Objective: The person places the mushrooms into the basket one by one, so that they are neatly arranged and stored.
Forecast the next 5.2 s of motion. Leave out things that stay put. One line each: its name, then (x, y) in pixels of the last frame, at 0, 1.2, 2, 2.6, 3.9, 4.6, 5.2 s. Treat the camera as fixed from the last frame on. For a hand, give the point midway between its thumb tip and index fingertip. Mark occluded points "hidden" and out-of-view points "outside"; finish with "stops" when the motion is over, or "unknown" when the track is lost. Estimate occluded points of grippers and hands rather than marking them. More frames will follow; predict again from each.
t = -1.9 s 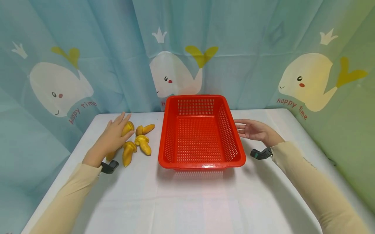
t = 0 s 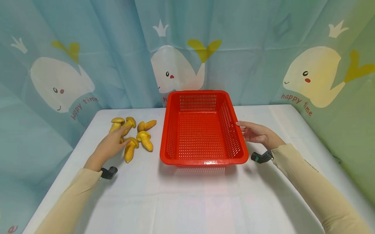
left hand: (129, 133) (130, 142) (129, 143) (128, 148) stops
right hand: (235, 124) (236, 119) (231, 118) (229, 118) (232, 122) unknown

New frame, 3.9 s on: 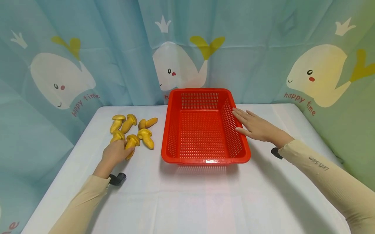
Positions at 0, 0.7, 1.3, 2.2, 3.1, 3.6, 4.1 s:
yellow mushroom: (131, 146) (131, 144) (131, 145) (131, 142) (132, 132) (138, 105) (158, 83)
left hand: (129, 151) (129, 147) (129, 148) (128, 141) (130, 132) (137, 105) (156, 84)

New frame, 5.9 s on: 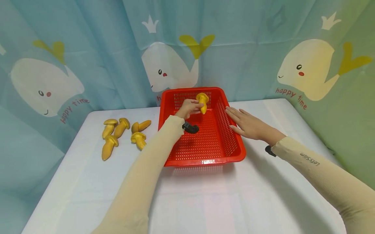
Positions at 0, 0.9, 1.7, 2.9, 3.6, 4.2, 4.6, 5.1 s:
yellow mushroom: (203, 103) (209, 115) stops
left hand: (202, 103) (209, 116) (209, 118) (205, 105) (207, 95) (197, 91) (174, 95) (143, 109)

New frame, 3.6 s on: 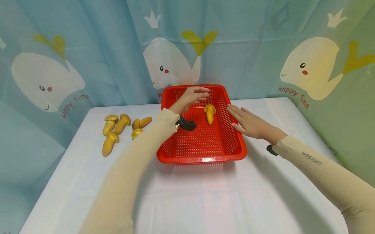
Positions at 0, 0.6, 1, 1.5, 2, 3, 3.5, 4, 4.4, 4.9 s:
left hand: (209, 92) (199, 88) (176, 92) (144, 106) (135, 120) (137, 134) (138, 135) (134, 138) (134, 139) (138, 137)

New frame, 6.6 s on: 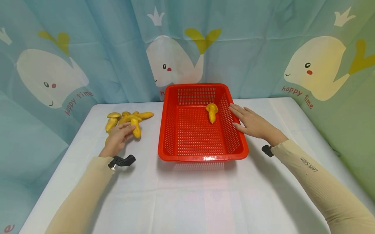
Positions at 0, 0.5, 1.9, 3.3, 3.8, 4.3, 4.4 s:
yellow mushroom: (135, 126) (135, 118) (159, 89) (192, 94) (198, 99) (199, 106) (198, 108)
left hand: (134, 124) (132, 117) (157, 88) (191, 93) (197, 97) (199, 104) (200, 106)

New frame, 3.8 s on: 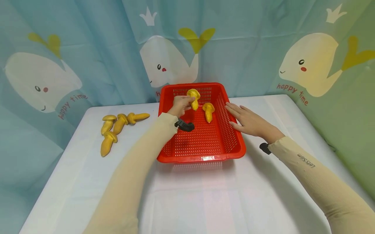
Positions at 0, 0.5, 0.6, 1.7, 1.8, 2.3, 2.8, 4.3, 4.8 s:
yellow mushroom: (194, 99) (195, 106) (195, 108) (196, 113) stops
left hand: (193, 97) (195, 104) (196, 106) (197, 112) (196, 112) (194, 110) (191, 106) (173, 84) (149, 85)

